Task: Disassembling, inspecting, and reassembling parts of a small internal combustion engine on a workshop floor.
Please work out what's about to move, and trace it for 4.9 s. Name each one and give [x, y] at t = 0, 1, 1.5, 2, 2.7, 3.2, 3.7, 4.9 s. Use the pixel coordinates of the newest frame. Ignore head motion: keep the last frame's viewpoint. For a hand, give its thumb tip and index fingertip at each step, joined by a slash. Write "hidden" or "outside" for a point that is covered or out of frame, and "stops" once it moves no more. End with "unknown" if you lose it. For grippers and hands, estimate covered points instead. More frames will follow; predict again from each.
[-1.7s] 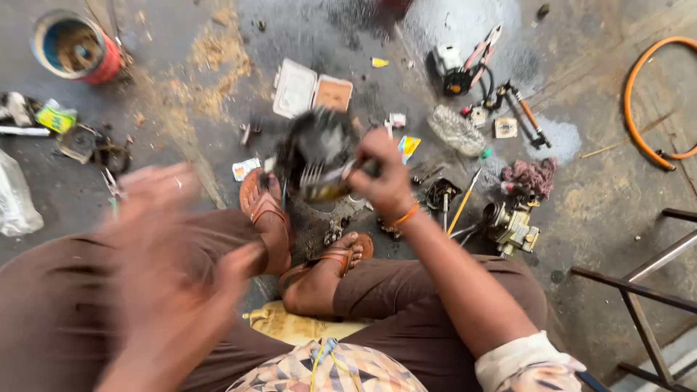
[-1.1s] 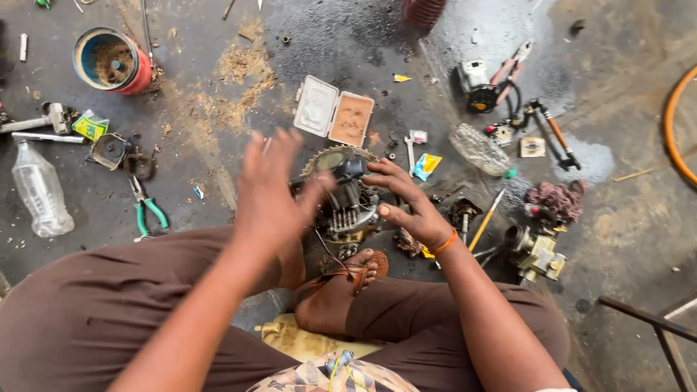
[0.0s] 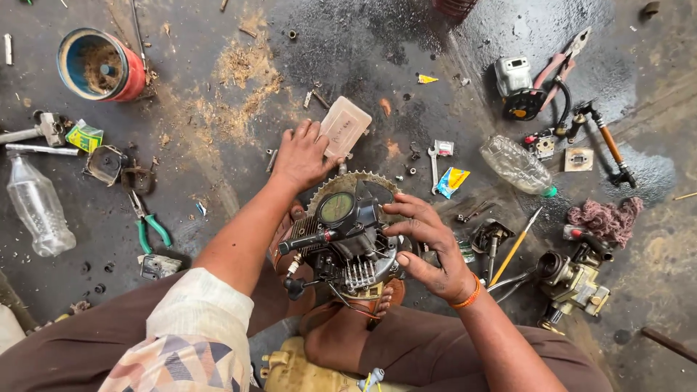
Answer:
small black engine: [346, 242] [346, 242] [346, 242] [346, 242] [350, 239] [345, 219] [357, 207] [359, 206]
small hinged plastic box: [341, 127] [337, 112] [339, 111] [338, 122] [339, 112] stops
small open-ended steel wrench: [433, 170] [433, 170] [433, 170] [433, 170] [424, 166] [439, 180] [465, 241] [403, 284]
left hand: [341, 159]/[322, 138] [342, 144]/[321, 119] [359, 125]/[325, 121] [340, 125]/[310, 121] [371, 338]/[346, 263] [311, 296]/[342, 243] [369, 300]/[365, 242] [418, 282]/[405, 272]
right hand: [398, 261]/[386, 234] [402, 257]/[390, 234] [429, 271]/[387, 208] [429, 271]/[391, 220] [429, 182]/[436, 180] [449, 181]/[451, 171] [472, 255]/[475, 237] [433, 268]/[419, 288]

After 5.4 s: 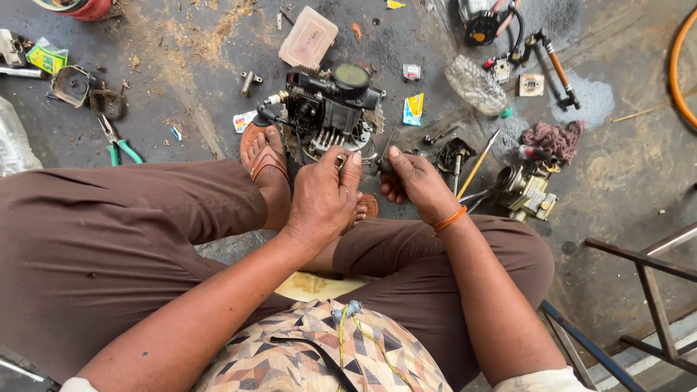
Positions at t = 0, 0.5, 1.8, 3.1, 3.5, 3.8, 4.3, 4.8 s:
small black engine: [327, 111] [323, 108] [326, 100] [320, 96] [321, 91] [325, 100] [318, 101] [316, 95]
small open-ended steel wrench: [351, 162] [371, 161] [375, 163] [372, 163] [382, 161] [391, 165] [402, 150] [392, 141]
left hand: [359, 155]/[355, 162] [391, 156]/[377, 165] [377, 167]/[370, 163] [403, 163]/[397, 149] [408, 164]/[409, 146] [393, 168]/[418, 150] [421, 153]/[418, 135] [414, 98]/[404, 96]
right hand: [395, 149]/[384, 178] [389, 152]/[376, 182] [400, 145]/[386, 173] [398, 134]/[385, 160] [403, 137]/[390, 155] [434, 119]/[413, 139] [410, 112]/[395, 136] [412, 116]/[397, 116]

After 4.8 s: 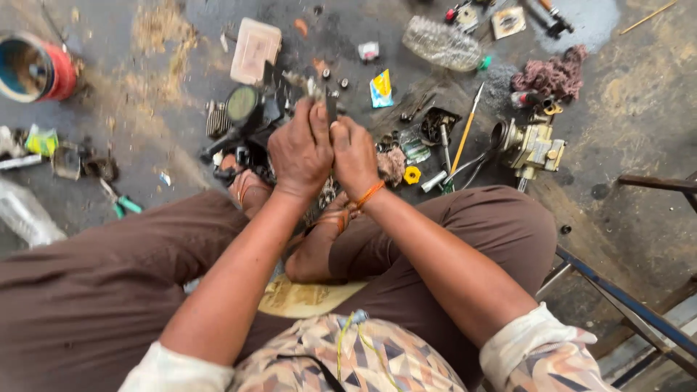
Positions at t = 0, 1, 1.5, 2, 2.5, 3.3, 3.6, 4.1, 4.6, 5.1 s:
small black engine: [253, 122] [251, 137] [252, 148] [253, 137] [250, 146] [258, 145] [267, 148] [277, 141] [276, 139] [274, 148]
small open-ended steel wrench: [317, 150] [297, 139] [302, 141] [287, 177] [283, 173] [304, 166] [320, 173] [309, 163] [300, 156] [304, 165]
left hand: [320, 105]/[315, 104] [308, 127]/[302, 130] [307, 133]/[300, 132] [298, 175]/[300, 170] [287, 165]/[295, 168] [313, 156]/[314, 164] [329, 171]/[329, 172] [320, 159]/[328, 155] [308, 155]/[315, 151] [313, 161]/[322, 156]
right hand: [335, 119]/[329, 121] [337, 137]/[340, 145] [341, 137]/[342, 146] [322, 166]/[324, 172] [314, 181]/[321, 178] [329, 176]/[333, 161] [336, 171]/[332, 172] [333, 171]/[335, 172] [343, 175]/[337, 169] [336, 173]/[346, 167]

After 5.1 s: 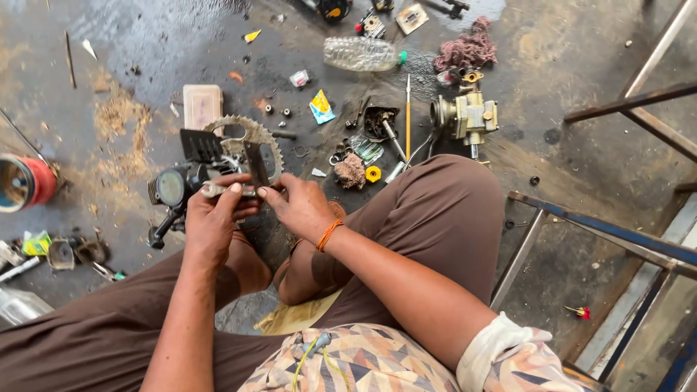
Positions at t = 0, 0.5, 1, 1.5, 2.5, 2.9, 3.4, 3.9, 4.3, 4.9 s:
small black engine: [198, 183] [171, 190] [148, 207] [155, 204] [152, 206] [151, 205] [148, 210] stops
small open-ended steel wrench: [229, 192] [248, 188] [272, 183] [276, 185] [280, 184] [282, 181] [291, 181] [280, 176] [324, 193] [273, 163]
left hand: [236, 186]/[247, 178] [234, 188]/[245, 181] [234, 195]/[246, 188] [238, 196]/[246, 183] [243, 198]/[249, 183] [248, 203]/[247, 179] [255, 210]/[243, 178] [255, 205]/[247, 200] [255, 216]/[245, 203] [206, 195]/[206, 187]
right hand: [263, 191]/[274, 183] [267, 203]/[262, 191] [265, 207]/[259, 202] [263, 206]/[261, 195] [264, 208]/[258, 193] [281, 207]/[273, 201] [286, 209]/[280, 198] [277, 188]/[272, 182] [281, 180]/[269, 194] [375, 115]/[372, 118]

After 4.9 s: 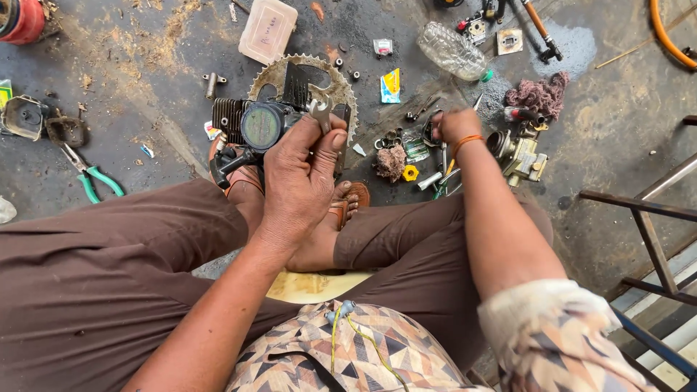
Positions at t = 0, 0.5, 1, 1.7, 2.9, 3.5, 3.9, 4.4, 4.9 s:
small black engine: [272, 128] [272, 128] [262, 128] [281, 137] [310, 181] [317, 173] [322, 146] [326, 87] [291, 89]
small open-ended steel wrench: [322, 114] hidden hidden [364, 173] stops
left hand: [344, 135]/[341, 126] [327, 114]/[327, 112] [237, 87]/[217, 69] [239, 101]/[240, 103] [303, 239]/[277, 160] [319, 230]/[294, 154] [324, 180]/[271, 108] [342, 118]/[297, 71] [323, 77]/[298, 30]
right hand: [443, 111]/[438, 112] [435, 63]/[424, 52] [382, 120]/[387, 113] [330, 129]/[341, 135] [343, 136]/[328, 117] [337, 128]/[327, 108] [388, 74]/[391, 55] [392, 67]/[390, 54] [306, 197]/[294, 165]

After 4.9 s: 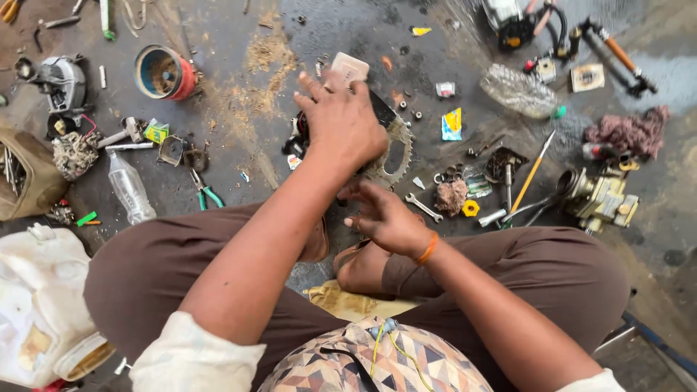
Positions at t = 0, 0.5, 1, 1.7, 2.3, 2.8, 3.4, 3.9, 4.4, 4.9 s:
small black engine: [340, 131] [315, 139] [426, 299] [429, 215] [397, 181] [382, 167] [390, 170] [391, 177] [370, 171] [340, 188]
left hand: [368, 120]/[349, 82] [370, 105]/[363, 79] [384, 177]/[382, 158] [398, 166]/[412, 178] [402, 123]/[366, 141] [367, 107]/[361, 124] [364, 148]/[355, 133] [390, 146]/[383, 126] [299, 120]/[291, 81] [245, 262]/[232, 227]
right hand: [348, 225]/[340, 195] [359, 233]/[359, 224] [384, 238]/[384, 227] [470, 212]/[475, 216] [461, 171]/[465, 151] [416, 176]/[402, 137] [407, 206]/[409, 188] [393, 247]/[389, 232] [383, 207]/[385, 160] [352, 220]/[333, 190]

